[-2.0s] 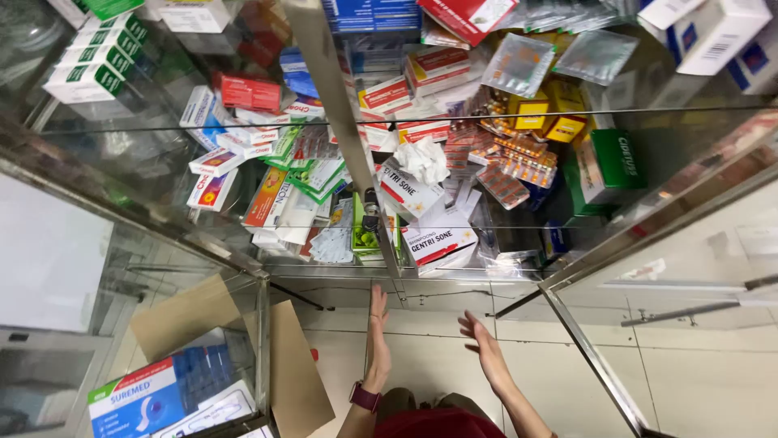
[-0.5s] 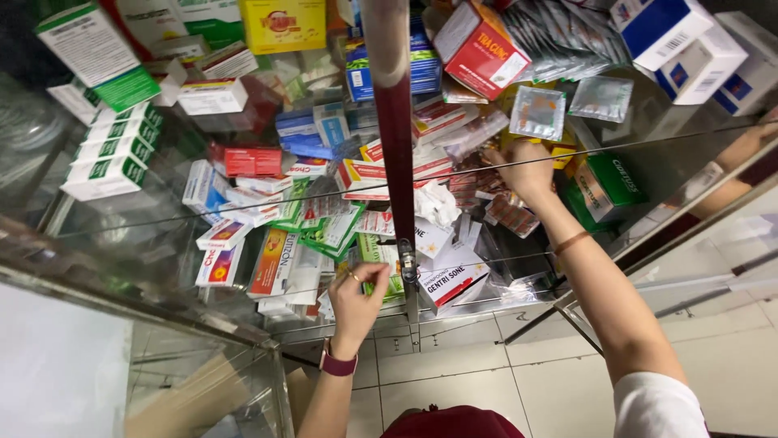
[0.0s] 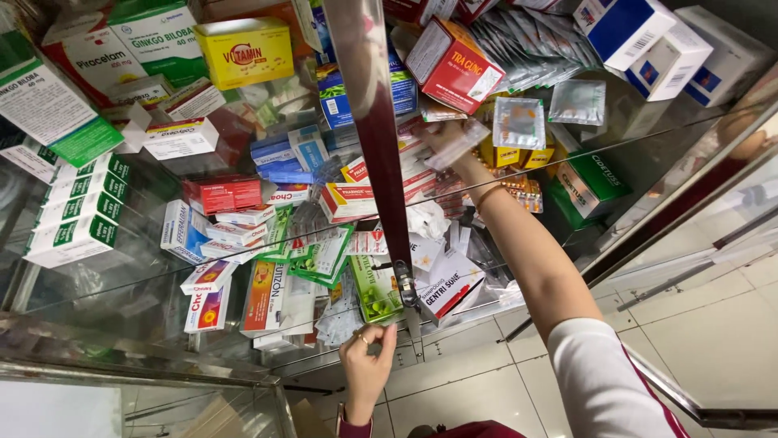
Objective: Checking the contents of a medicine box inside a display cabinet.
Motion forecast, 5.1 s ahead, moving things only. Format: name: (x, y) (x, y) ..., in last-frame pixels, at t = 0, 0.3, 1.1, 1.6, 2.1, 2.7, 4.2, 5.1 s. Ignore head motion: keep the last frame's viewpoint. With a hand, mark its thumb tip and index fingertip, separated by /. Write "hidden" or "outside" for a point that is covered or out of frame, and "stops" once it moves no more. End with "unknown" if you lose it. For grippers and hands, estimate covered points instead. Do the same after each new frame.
red and white Pharmox medicine box: (413, 137) (413, 144) (490, 234) (492, 245) (487, 265) (483, 255) (463, 266) (481, 254)
left hand: (392, 326)/(385, 340) (408, 333)/(401, 346) (488, 255)/(484, 240) (488, 264)/(483, 229) (499, 274)/(471, 243) (498, 269)/(459, 237) (486, 270)/(440, 241) (494, 270)/(468, 250)
right hand: (412, 132)/(439, 131) (437, 136)/(444, 127) (504, 264)/(502, 249) (516, 248)/(499, 229) (509, 257)/(494, 238) (462, 125)/(454, 111) (491, 261)/(483, 247) (503, 223)/(499, 208)

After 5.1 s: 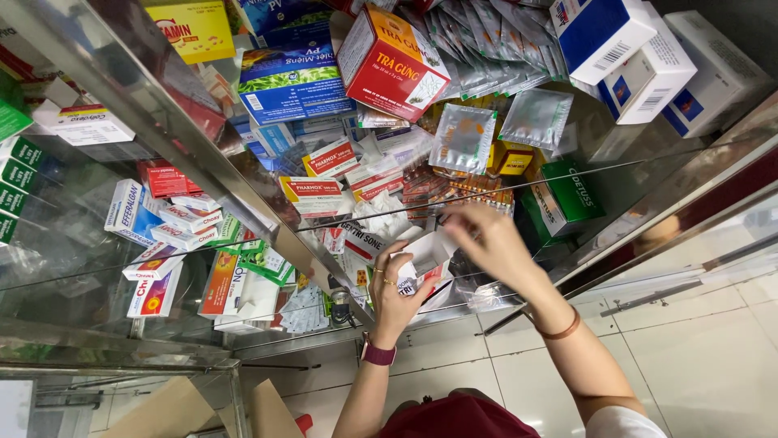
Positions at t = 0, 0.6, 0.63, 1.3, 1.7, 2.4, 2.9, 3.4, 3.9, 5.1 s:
red and white Pharmox medicine box: (422, 260) (420, 260) (420, 260) (408, 253) (412, 257) (415, 258) (408, 258) (412, 262) (415, 255) (399, 264)
orange capsule blister pack: hidden hidden hidden (478, 199) (477, 201) (477, 202) (457, 220) (462, 219) (464, 220) hidden
left hand: (437, 277)/(408, 255) (428, 278)/(408, 262) (428, 278)/(408, 262) (422, 273)/(396, 256) (423, 273)/(400, 258) (424, 274)/(400, 257) (420, 274)/(396, 259) (422, 278)/(399, 261) (424, 274)/(401, 261) (424, 269)/(385, 233)
right hand: (444, 231)/(445, 213) (481, 207)/(490, 181) (479, 208)/(490, 183) (481, 208)/(496, 194) (474, 216)/(493, 190) (483, 203)/(491, 176) (466, 215)/(469, 200) (471, 226)/(473, 208) (487, 211)/(493, 201) (409, 249)/(399, 237)

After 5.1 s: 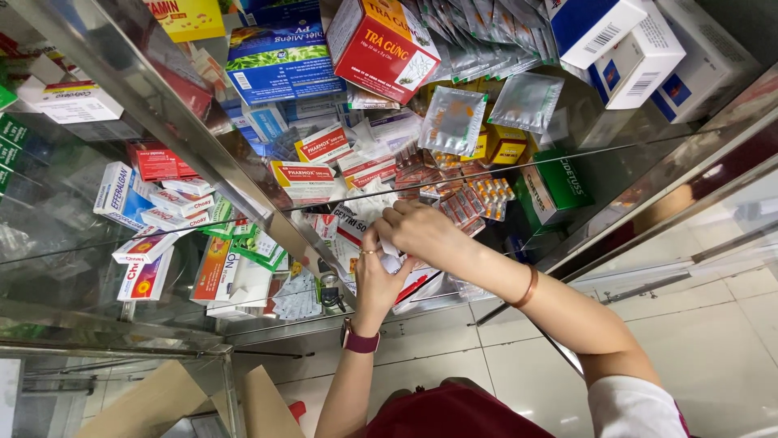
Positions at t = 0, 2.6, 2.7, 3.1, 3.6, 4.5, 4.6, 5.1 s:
red and white Pharmox medicine box: (391, 253) (408, 232) (409, 229) (414, 228) (410, 226) (396, 222) stops
orange capsule blister pack: (486, 191) (486, 191) (486, 191) (490, 191) (493, 192) (462, 290) (456, 286) (435, 270)
right hand: (401, 237)/(391, 226) (412, 225)/(411, 206) (416, 220)/(414, 201) (474, 202)/(476, 179) (475, 229)/(461, 206) (469, 293)/(466, 288) (469, 277)/(468, 272) (481, 201)/(487, 189)

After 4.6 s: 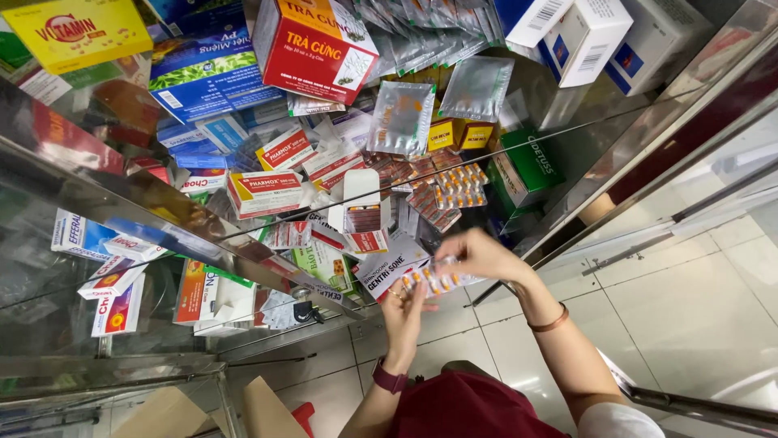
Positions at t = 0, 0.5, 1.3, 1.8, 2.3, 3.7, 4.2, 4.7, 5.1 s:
red and white Pharmox medicine box: (363, 223) (363, 223) (363, 223) (363, 223) (361, 229) (347, 224) stops
orange capsule blister pack: (430, 281) (409, 267) (426, 282) (393, 214) hidden hidden hidden hidden hidden
orange capsule blister pack: (459, 179) (453, 185) (426, 276) (393, 209) hidden hidden hidden hidden hidden
orange capsule blister pack: (461, 198) (461, 198) (461, 198) (461, 198) (461, 198) (430, 224) (402, 271) stops
orange capsule blister pack: hidden hidden hidden hidden hidden hidden (423, 204) (404, 253) (402, 254)
left hand: (421, 286)/(418, 273) (386, 277)/(399, 268) (416, 279)/(420, 265) (390, 246)/(321, 239) (389, 229)/(342, 227) (410, 278)/(375, 259) (381, 272)/(391, 254) (368, 271)/(400, 252) (363, 273)/(397, 251)
right hand: (442, 271)/(441, 266) (447, 192)/(452, 179) (408, 262)/(409, 250) (404, 204)/(401, 183) (357, 204)/(351, 192) (442, 235)/(440, 192) (421, 229)/(434, 189) (419, 276)/(403, 230) (414, 281)/(399, 235)

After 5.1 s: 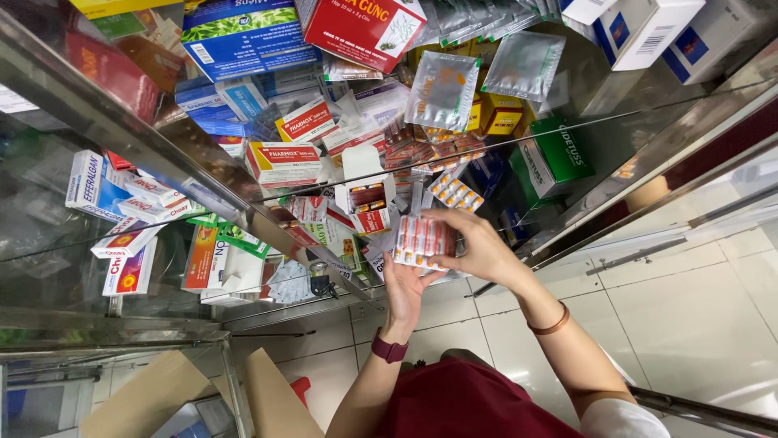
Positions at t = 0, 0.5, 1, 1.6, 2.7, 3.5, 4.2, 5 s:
red and white Pharmox medicine box: (368, 201) (368, 201) (368, 201) (368, 201) (368, 201) (406, 208) (420, 224) (413, 226)
orange capsule blister pack: (422, 258) (442, 302) (428, 262) (423, 273) (424, 250) (474, 191) (475, 209) (454, 212)
orange capsule blister pack: (425, 236) (441, 286) (424, 248) (422, 253) (427, 242) (473, 185) (475, 204) (449, 211)
left hand: (383, 252)/(416, 234) (404, 257)/(442, 263) (437, 273)/(431, 260) (404, 260)/(419, 241) (440, 264)/(401, 233) (410, 221)/(385, 180) (423, 241)/(417, 197) (417, 237)/(397, 204)
right hand: (435, 264)/(425, 216) (455, 286)/(420, 282) (425, 252)/(430, 215) (421, 256)/(416, 230) (432, 239)/(433, 233) (492, 180)/(492, 174) (495, 199)/(496, 184) (453, 221)/(465, 204)

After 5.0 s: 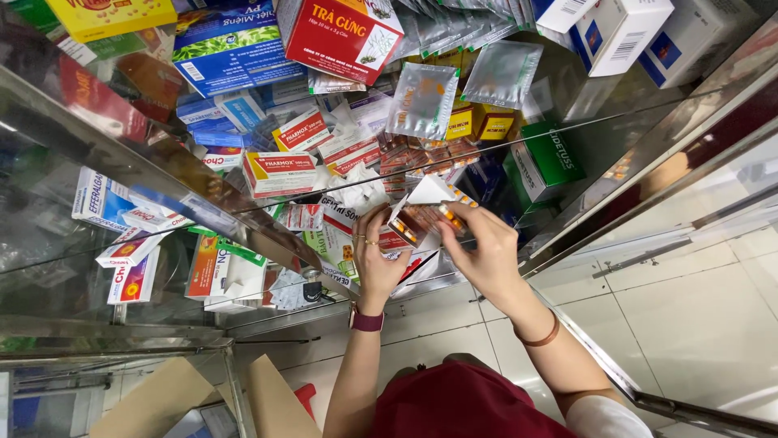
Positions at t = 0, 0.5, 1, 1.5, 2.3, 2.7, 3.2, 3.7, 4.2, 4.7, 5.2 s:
red and white Pharmox medicine box: (402, 231) (407, 238) (400, 241) (401, 243) (405, 244) (405, 239) (398, 236) (393, 232) (376, 228) (345, 213) (350, 219)
orange capsule blister pack: (438, 217) (410, 233) (402, 233) (406, 239) hidden hidden hidden hidden hidden hidden hidden
orange capsule blister pack: (435, 215) (482, 271) hidden hidden hidden (472, 208) (415, 220) (397, 214) hidden hidden hidden
orange capsule blister pack: (462, 198) (462, 198) (462, 198) (462, 198) (462, 198) (462, 198) (462, 198) (462, 198) (462, 198) (442, 195) (439, 210)
left hand: (409, 242)/(387, 210) (409, 247)/(391, 216) (398, 250)/(386, 219) (400, 258)/(392, 222) (409, 259)/(399, 221) (410, 254)/(390, 218) (410, 248)/(383, 216) (405, 243)/(373, 218) (392, 246)/(353, 232) (371, 219)/(324, 226) (421, 273)/(369, 263)
right hand: (439, 225)/(450, 209) (465, 256)/(418, 231) (447, 259)/(415, 237) (437, 260)/(396, 250) (448, 258)/(411, 234) (480, 213)/(473, 174) (412, 228)/(413, 197) (402, 229)/(412, 223) (383, 263)/(377, 227) (443, 204)/(447, 178) (447, 228)/(452, 191)

